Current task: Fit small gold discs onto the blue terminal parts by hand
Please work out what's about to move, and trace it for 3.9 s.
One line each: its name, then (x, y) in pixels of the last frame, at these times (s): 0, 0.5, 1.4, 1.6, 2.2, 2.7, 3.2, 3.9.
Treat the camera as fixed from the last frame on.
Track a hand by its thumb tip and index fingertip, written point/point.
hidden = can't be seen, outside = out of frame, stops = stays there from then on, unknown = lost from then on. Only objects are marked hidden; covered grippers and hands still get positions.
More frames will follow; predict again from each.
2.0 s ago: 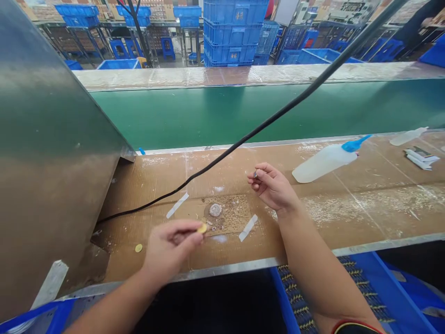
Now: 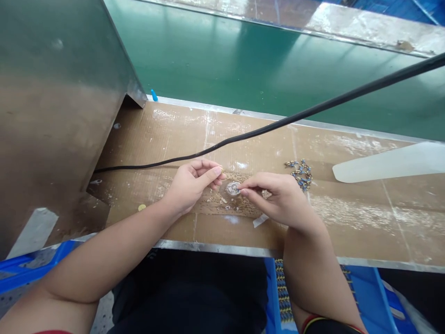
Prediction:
small gold disc: (223, 174) (220, 169) (222, 170) (223, 170) (225, 169) (225, 170) (227, 169) (231, 180)
small blue terminal part: (237, 188) (237, 188) (246, 190) (243, 192) (231, 173) (229, 173) (231, 174) (231, 187)
left hand: (228, 169)/(222, 170) (222, 167)/(225, 165) (225, 166)/(224, 167) (226, 168)/(225, 168) (227, 168)/(224, 172) (229, 172)/(227, 172) (226, 173)/(231, 168) (228, 182)/(229, 184)
right hand: (242, 189)/(240, 193) (247, 188)/(238, 193) (258, 192)/(248, 197) (255, 194)/(246, 198) (237, 181)/(231, 178) (235, 178)/(228, 175) (237, 178)/(231, 175) (233, 184)/(229, 181)

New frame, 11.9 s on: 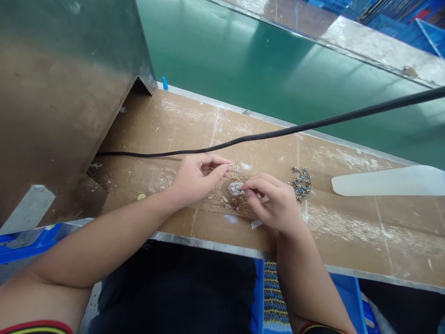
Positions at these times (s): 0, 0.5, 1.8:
small gold disc: (230, 166) (232, 165) (239, 172)
small blue terminal part: (241, 188) (242, 177) (242, 176)
left hand: (230, 168)/(232, 165) (234, 165)/(230, 167) (240, 174)/(235, 177)
right hand: (249, 190)/(242, 193) (248, 183)/(246, 180) (248, 180)/(242, 182)

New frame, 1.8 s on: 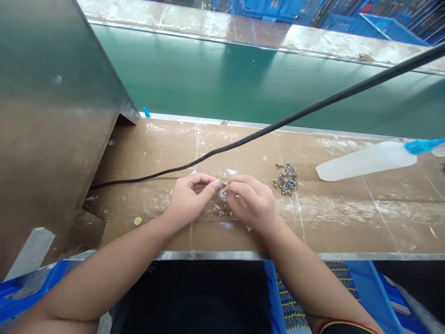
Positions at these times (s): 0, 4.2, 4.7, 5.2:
left hand: (222, 183)/(219, 186) outside unknown

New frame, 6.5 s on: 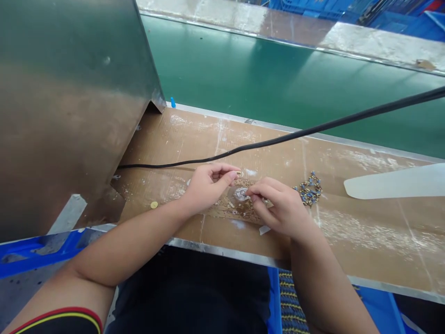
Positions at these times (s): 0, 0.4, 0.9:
small blue terminal part: (245, 194) (245, 194) (252, 183)
right hand: (255, 195)/(248, 199) (255, 195)/(246, 198) (260, 187)/(254, 187)

